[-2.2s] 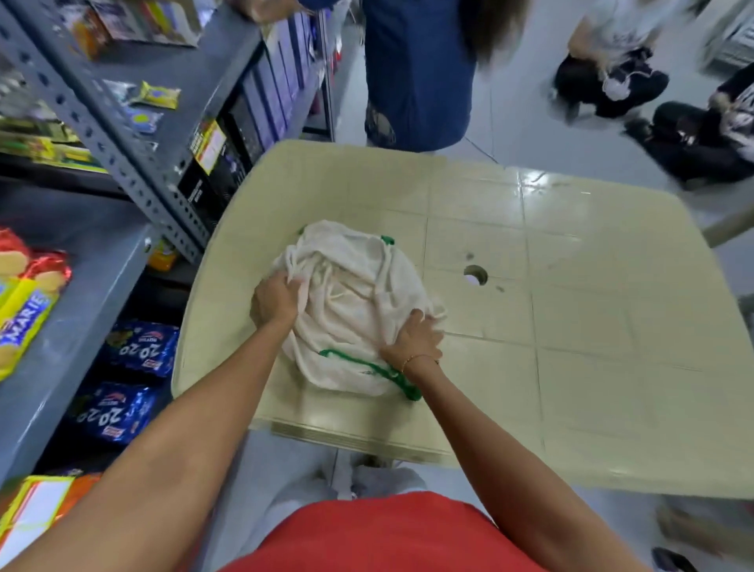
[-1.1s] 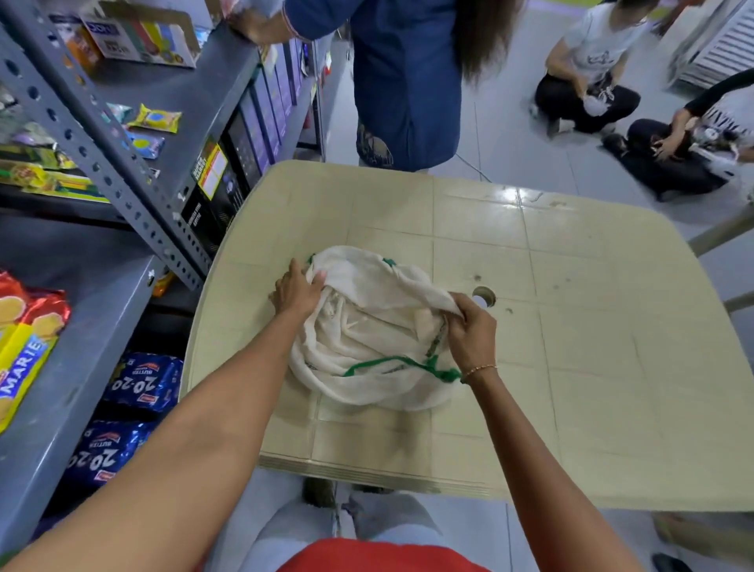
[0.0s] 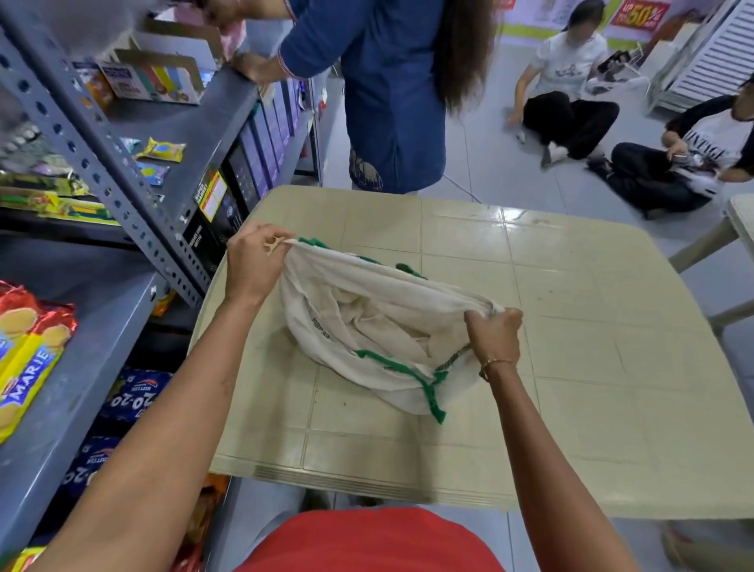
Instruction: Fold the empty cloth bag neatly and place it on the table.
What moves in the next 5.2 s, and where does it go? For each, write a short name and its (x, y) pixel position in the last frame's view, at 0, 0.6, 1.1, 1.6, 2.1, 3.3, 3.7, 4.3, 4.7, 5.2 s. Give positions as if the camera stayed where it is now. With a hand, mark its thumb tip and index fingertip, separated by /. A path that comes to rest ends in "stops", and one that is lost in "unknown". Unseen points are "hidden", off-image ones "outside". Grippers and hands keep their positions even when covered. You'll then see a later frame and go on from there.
cream cloth bag with green handles: (383, 328) (381, 270) (415, 181) (400, 307) (416, 313) (403, 345) (402, 338) (395, 326) (445, 334) (482, 349)
left hand: (289, 240)/(290, 236) (278, 199)/(258, 143) (244, 191)/(233, 161) (341, 388)/(343, 362) (318, 369)/(324, 354) (294, 401)/(291, 383) (305, 383)/(300, 359) (326, 390)/(327, 359) (478, 447)/(479, 370) (487, 393)/(486, 383)
right hand: (473, 315)/(491, 315) (493, 245)/(490, 244) (561, 160)/(599, 117) (483, 337)/(480, 333) (525, 401)/(527, 374) (506, 420)/(510, 418) (380, 262)/(379, 253) (342, 249)/(347, 240) (467, 272)/(475, 242) (513, 318)/(529, 302)

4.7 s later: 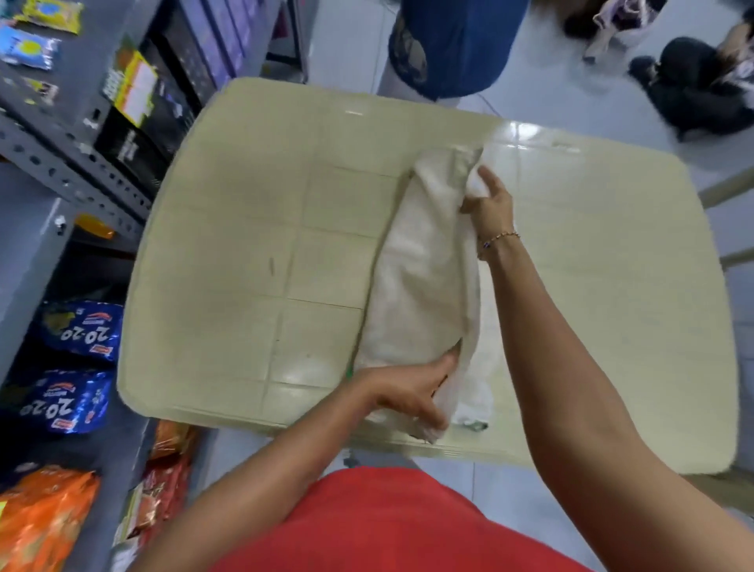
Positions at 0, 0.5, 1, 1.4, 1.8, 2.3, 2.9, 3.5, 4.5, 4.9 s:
cream cloth bag with green handles: (426, 289) (467, 305) (461, 325) (453, 335) (463, 318) (472, 296) (468, 294) (475, 304) (470, 357) (460, 344)
left hand: (446, 421)/(460, 334) (466, 357)/(467, 344) (415, 416)/(378, 354) (392, 405)/(374, 395) (383, 353)/(371, 335) (411, 304)/(403, 273) (407, 359)/(380, 318) (394, 358)/(402, 337) (461, 294)/(467, 268) (441, 328)/(445, 294)
right hand: (462, 213)/(476, 173) (509, 270)/(531, 250) (461, 411)/(454, 399) (454, 444)/(445, 432) (486, 408)/(473, 399) (508, 348)/(514, 335) (475, 382)/(485, 398) (498, 408)/(512, 371) (509, 310)/(506, 305) (467, 362)/(482, 331)

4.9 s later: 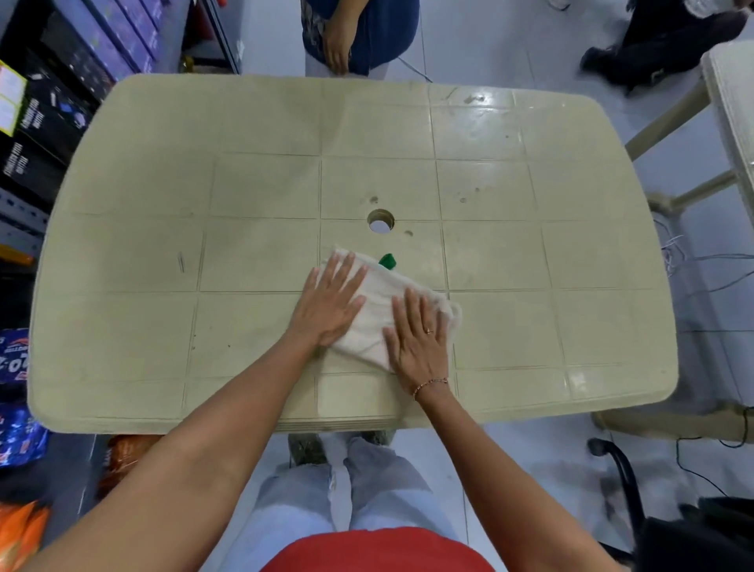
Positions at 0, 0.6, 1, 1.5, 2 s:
cream cloth bag with green handles: (383, 311) (381, 314) (378, 316) (381, 314) (283, 334)
left hand: (362, 298)/(362, 263) (308, 314)/(304, 320) (311, 318)/(305, 308) (362, 309)/(350, 270) (262, 331)/(235, 294)
right hand: (392, 328)/(403, 294) (419, 373)/(423, 377) (417, 373)/(417, 360) (409, 313)/(432, 287) (318, 322)/(342, 293)

